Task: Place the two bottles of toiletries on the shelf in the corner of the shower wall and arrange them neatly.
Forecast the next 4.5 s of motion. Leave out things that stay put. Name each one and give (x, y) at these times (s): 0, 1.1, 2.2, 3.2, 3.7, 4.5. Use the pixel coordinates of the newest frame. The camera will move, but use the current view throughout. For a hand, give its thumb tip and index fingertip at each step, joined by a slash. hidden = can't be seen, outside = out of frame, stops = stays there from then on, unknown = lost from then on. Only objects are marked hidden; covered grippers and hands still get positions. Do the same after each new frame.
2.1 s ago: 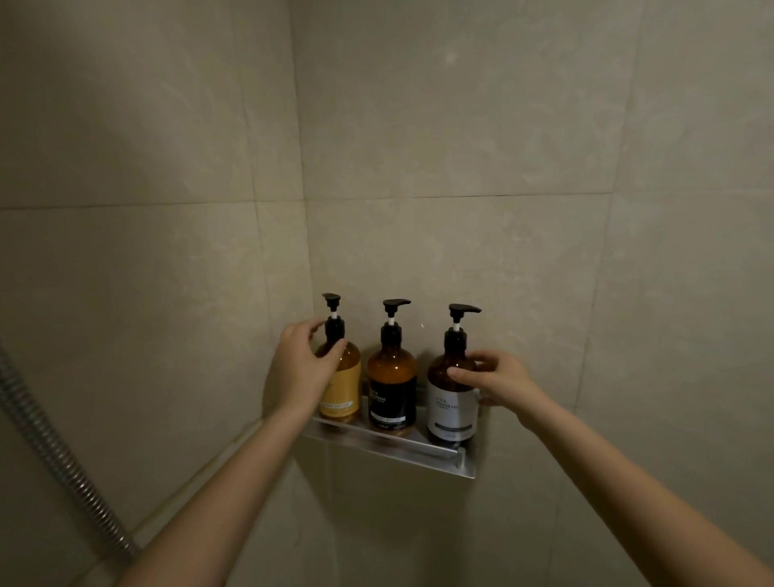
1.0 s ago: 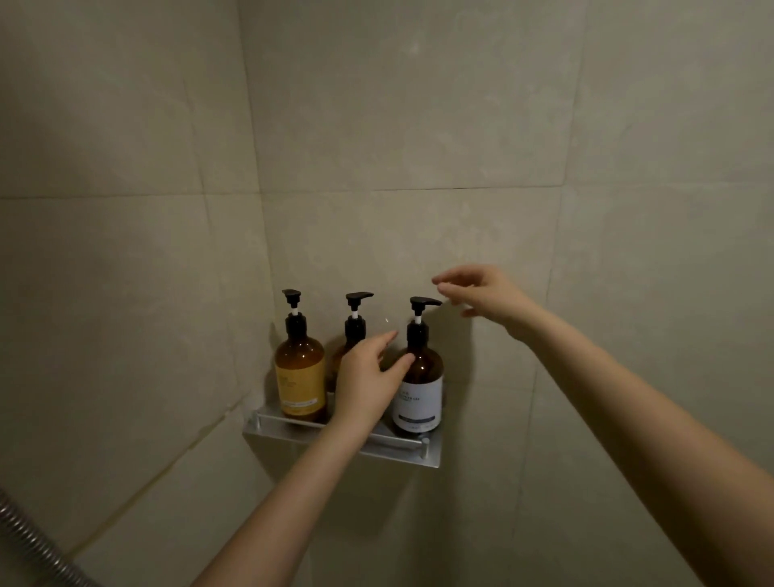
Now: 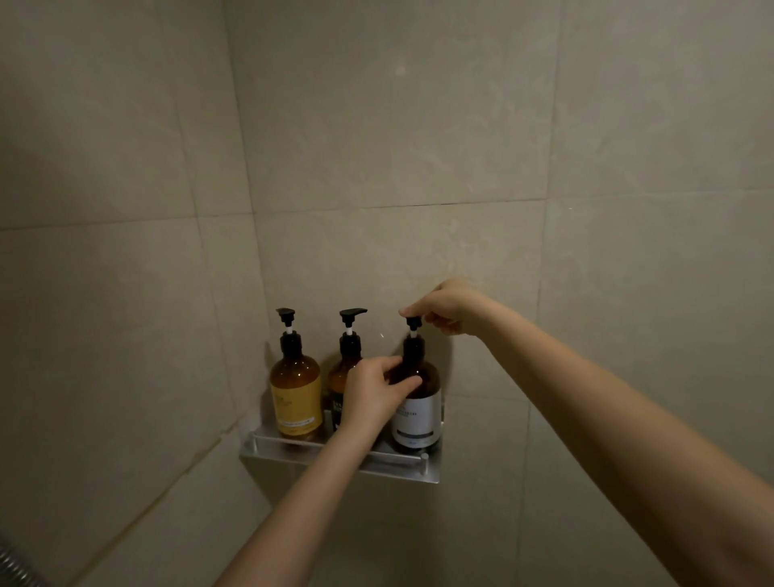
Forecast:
amber pump bottle with black label: (343, 378) (351, 395) stops
left hand: (419, 375)/(410, 355) (346, 358)/(333, 342) (351, 376)/(336, 353) (296, 377)/(274, 357) stops
right hand: (398, 313)/(420, 315) (352, 309)/(343, 303) (333, 307)/(354, 306) (277, 311)/(294, 312) (270, 303)/(283, 301) (288, 313)/(271, 312)

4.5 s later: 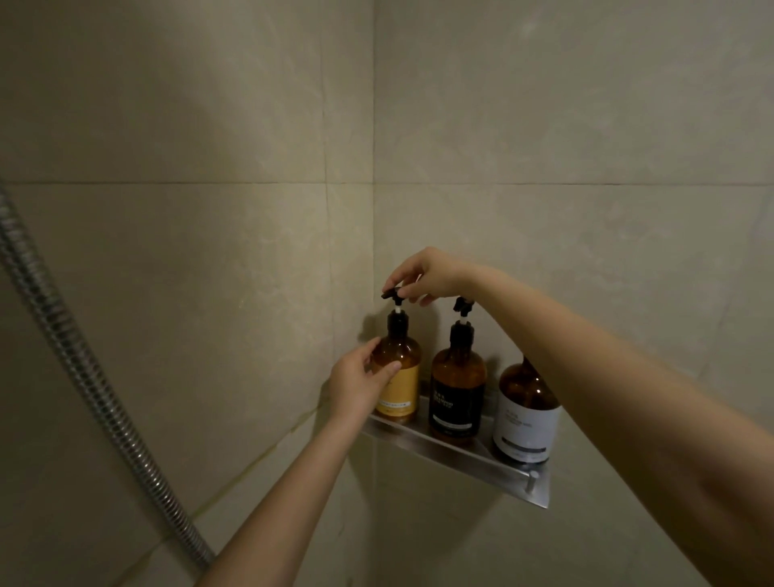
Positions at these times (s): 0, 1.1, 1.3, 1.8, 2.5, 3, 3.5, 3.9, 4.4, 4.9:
amber pump bottle with yellow label: (397, 370) (407, 372) (408, 374) (406, 374) (407, 374) (410, 369) (410, 369) (410, 369) (412, 374) (413, 367)
amber pump bottle with white label: (527, 409) (527, 407) (522, 406) (510, 400) stops
left hand: (398, 360)/(376, 331) (387, 345)/(392, 338) (390, 348)/(391, 336) (388, 348)/(384, 332) (389, 349)/(388, 332) (481, 369)/(449, 330) (470, 379)/(444, 329) (386, 344)/(374, 328) (396, 355)/(383, 341) (401, 361)/(385, 337)
right hand: (399, 292)/(382, 288) (531, 438)/(538, 387) (523, 433)/(537, 387) (503, 427)/(520, 384) (506, 431)/(516, 394) (507, 432)/(520, 387) (511, 431)/(521, 387) (509, 425)/(526, 386) (517, 425)/(518, 381) (569, 347)/(564, 320)

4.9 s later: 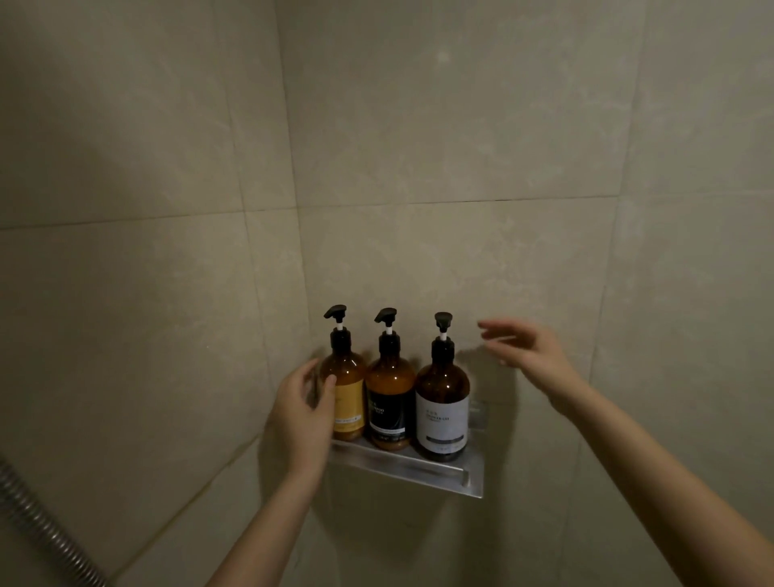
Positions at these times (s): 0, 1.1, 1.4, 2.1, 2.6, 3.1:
left hand: (334, 377)/(317, 355) (390, 389)/(372, 358) (400, 397)/(378, 363) (332, 370)/(308, 350) (325, 374)/(317, 360) (327, 378)/(321, 358)
right hand: (483, 344)/(477, 320) (395, 289)/(399, 288) (369, 307)/(382, 310) (327, 296)/(333, 295) (324, 258)/(331, 255) (457, 404)/(466, 371)

